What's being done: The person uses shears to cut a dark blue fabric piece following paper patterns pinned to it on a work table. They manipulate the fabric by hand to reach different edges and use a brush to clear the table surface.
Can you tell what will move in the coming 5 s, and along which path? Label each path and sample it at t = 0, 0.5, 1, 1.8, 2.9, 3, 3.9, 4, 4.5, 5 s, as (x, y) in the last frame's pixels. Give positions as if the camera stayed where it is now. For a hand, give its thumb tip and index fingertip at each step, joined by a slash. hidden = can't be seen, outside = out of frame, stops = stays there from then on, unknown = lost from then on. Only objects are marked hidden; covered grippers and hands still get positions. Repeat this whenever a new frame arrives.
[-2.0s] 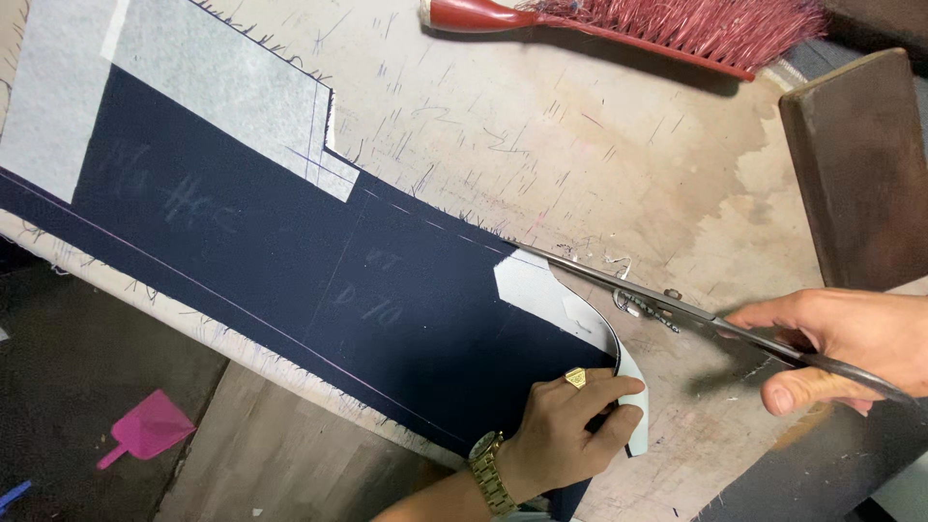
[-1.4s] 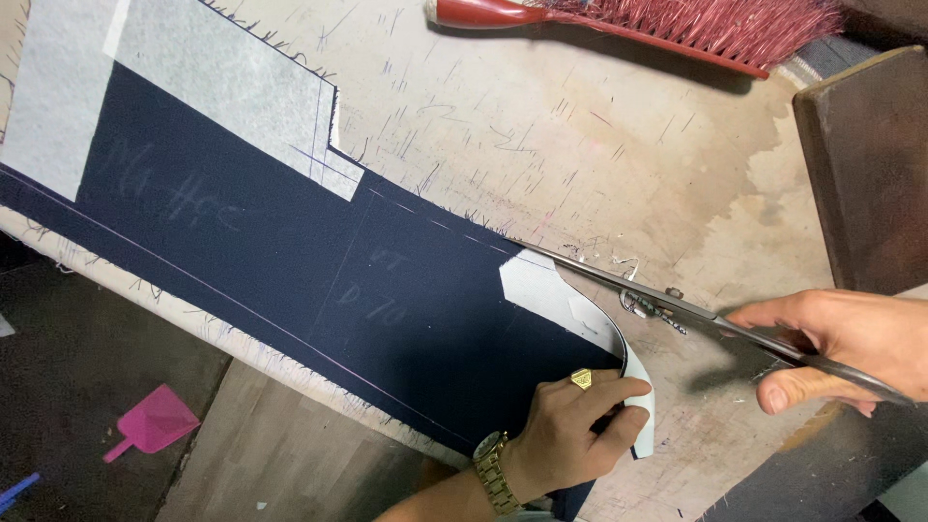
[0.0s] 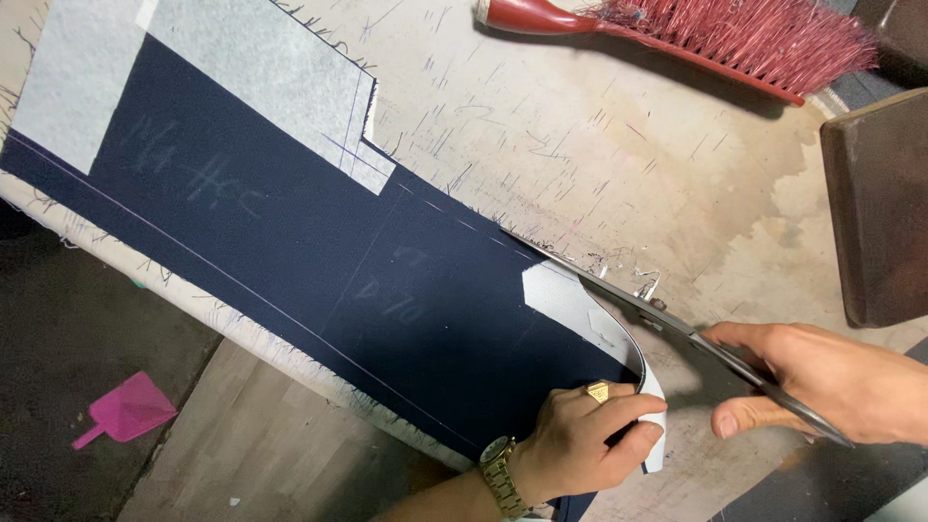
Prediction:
large metal tailor's shears: (664, 319) (659, 318) (640, 306) (637, 309) (612, 300) (612, 299) (587, 283) (587, 284) (591, 286) (563, 266)
left hand: (654, 422)/(661, 404) (652, 418)/(657, 408) (651, 428)/(656, 416) (651, 428)/(656, 416) (642, 434)/(653, 426) (644, 435)/(653, 424) (642, 434)/(652, 441) (642, 435)/(651, 440) (642, 435)/(652, 437) (646, 445)/(650, 443)
right hand: (703, 425)/(705, 386) (705, 435)/(714, 399) (679, 413)/(677, 376) (663, 410)/(674, 382) (632, 396)/(652, 378) (631, 390)/(661, 384) (603, 384)/(617, 357) (603, 387)/(611, 354) (613, 390)/(623, 363) (587, 372)/(596, 338)

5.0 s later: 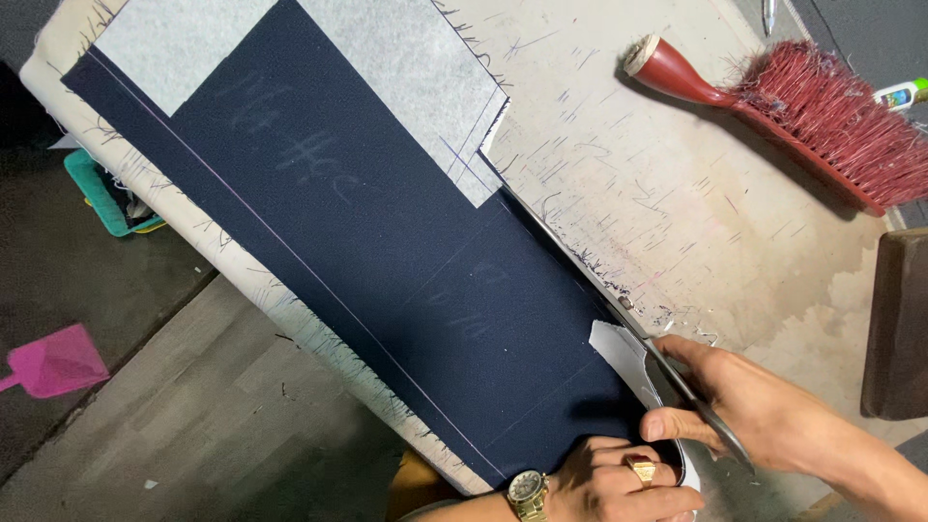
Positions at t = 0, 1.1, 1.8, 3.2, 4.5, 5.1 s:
large metal tailor's shears: (624, 313) (597, 298) (593, 294) (885, 516) outside outside
dark blue fabric piece with white patterns: (403, 249) (399, 248) (398, 249) (445, 294) (371, 226) (381, 234)
left hand: (690, 502)/(696, 501) (679, 507)/(693, 504) (684, 500)/(696, 504) (709, 214)/(728, 182) (446, 357)/(492, 288) (563, 375)/(551, 313)
right hand: (639, 421)/(642, 388) (621, 403)/(634, 378) (621, 395)/(636, 378) (730, 488)/(757, 468) (422, 467)/(472, 424) outside

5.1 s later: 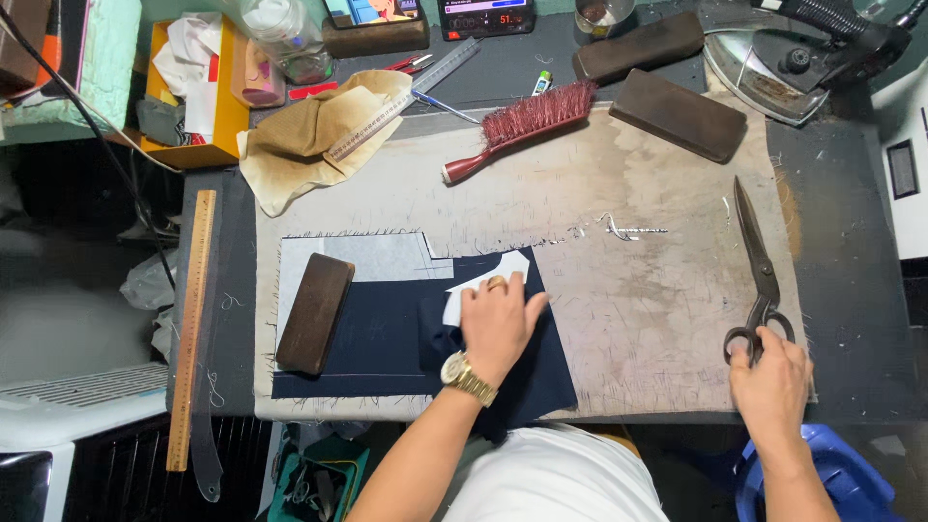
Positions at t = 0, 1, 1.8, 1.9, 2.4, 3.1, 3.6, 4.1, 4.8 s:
large metal tailor's shears: (763, 281) (529, 329) (440, 266) (445, 281) (441, 311) (429, 307) (428, 310) stops
dark blue fabric piece with white patterns: (428, 326) (391, 331) (369, 327) stops
left hand: (548, 297)/(515, 281) (459, 282)/(436, 276) (428, 269)/(414, 274) (424, 267)/(414, 276) (423, 271)/(417, 276) (411, 260)/(409, 266) (408, 262)/(404, 271) (405, 265)/(409, 258) (398, 263)/(402, 269)
right hand: (740, 348)/(759, 328) (546, 400)/(546, 397) (452, 347)/(468, 329) (464, 365)/(474, 346) (462, 382)/(472, 408) (447, 378)/(461, 401) (437, 382)/(453, 392) (432, 384)/(445, 393) (427, 385)/(447, 396)

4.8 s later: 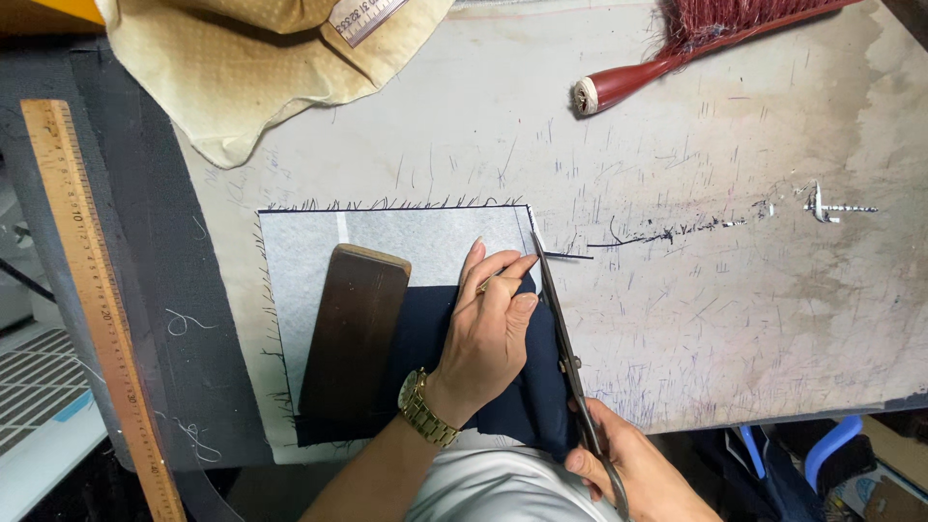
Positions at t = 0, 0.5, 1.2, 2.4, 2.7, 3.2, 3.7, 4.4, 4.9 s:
large metal tailor's shears: (573, 374) (569, 372) (568, 370) (566, 368) (567, 360) (560, 351) (559, 346) (717, 415) outside
red hand brush: (706, 36) (706, 36) (706, 36) (706, 36) (706, 36) (706, 36) (706, 36) outside (761, 478)
left hand: (527, 293)/(524, 294) (525, 293)/(527, 274) (525, 292)/(525, 279) (528, 292)/(525, 277) (525, 291)/(522, 283) (521, 293)/(520, 291) (526, 293)/(527, 277) (653, 78)/(683, 50) (763, 515)/(739, 502)
right hand: (562, 455)/(564, 437) (561, 455)/(555, 430) (563, 454)/(555, 420) (555, 448)/(553, 427) (560, 449)/(557, 412) (544, 436)/(551, 405) (556, 427)/(550, 405) (684, 457)/(669, 438) outside

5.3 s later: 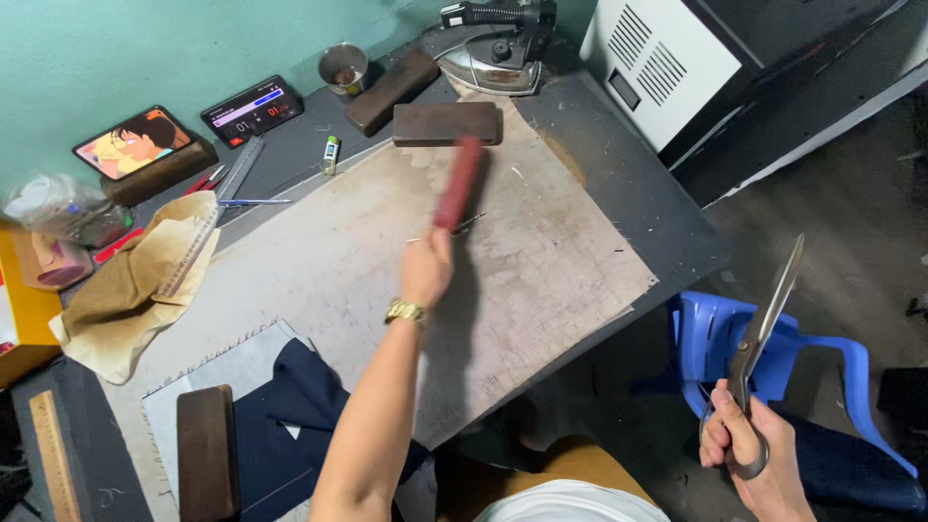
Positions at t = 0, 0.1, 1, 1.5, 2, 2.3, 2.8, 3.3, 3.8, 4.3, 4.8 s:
large metal tailor's shears: (750, 351) (783, 360) (751, 266) (551, 233) (447, 291) (407, 280) (379, 270) (382, 273) (390, 274) (386, 275) (360, 287)
red hand brush: (457, 196) (627, 372) (519, 270) (332, 260) (340, 179) stops
dark brown rectangular weight block: (207, 452) (207, 452) (207, 452) (207, 452) (207, 452) (221, 444) (227, 480) stops
left hand: (451, 240)/(449, 256) (591, 340)/(563, 355) (473, 305)/(480, 310) (307, 315)/(312, 315) (256, 297)/(255, 280) (224, 425)/(174, 426) (279, 346)/(258, 352) (281, 350)/(280, 356) (273, 352)/(278, 356) stops
right hand: (718, 392)/(710, 390) (744, 399)/(737, 399) (735, 329)/(742, 308) (549, 283)/(579, 257) (472, 324)/(470, 314) (423, 282)/(437, 278) (393, 266)/(423, 261) (399, 275)/(415, 279) (410, 279)/(418, 273) (411, 280)/(420, 271) (376, 292)/(390, 289)

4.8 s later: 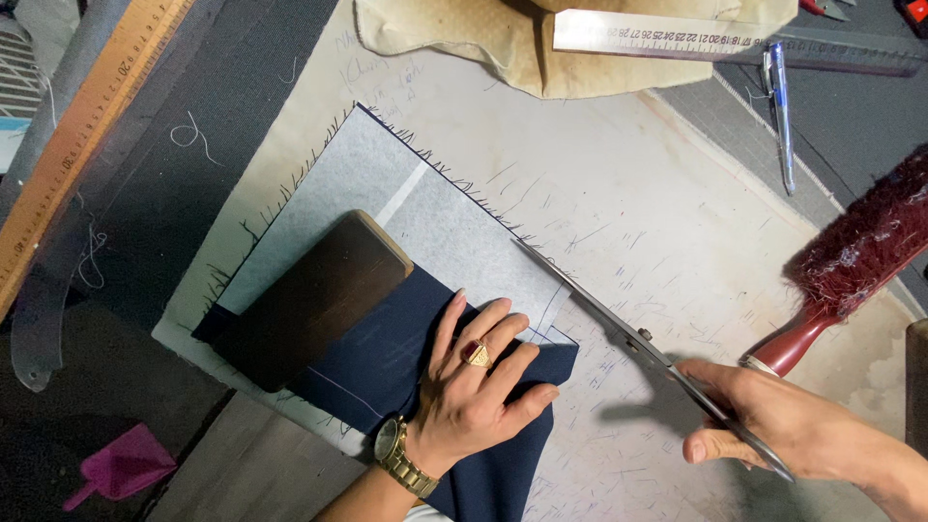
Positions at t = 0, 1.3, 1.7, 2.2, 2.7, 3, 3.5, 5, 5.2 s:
large metal tailor's shears: (650, 351) (621, 326) (622, 326) (590, 299) (591, 301) (561, 275) (560, 273) (511, 235) (513, 234)
left hand: (553, 386)/(532, 350) (544, 384)/(526, 349) (543, 381)/(523, 350) (539, 378)/(521, 349) (536, 381)/(519, 351) (532, 377)/(512, 347) (529, 380)/(510, 350) (527, 375)/(510, 341) (529, 374)/(512, 340)
right hand: (681, 447)/(654, 389) (644, 418)/(629, 382) (643, 418)/(636, 381) (613, 396)/(607, 363) (621, 402)/(597, 354) (584, 375)/(573, 342) (579, 368)/(602, 355) (533, 329)/(537, 314) (534, 328)/(542, 317)

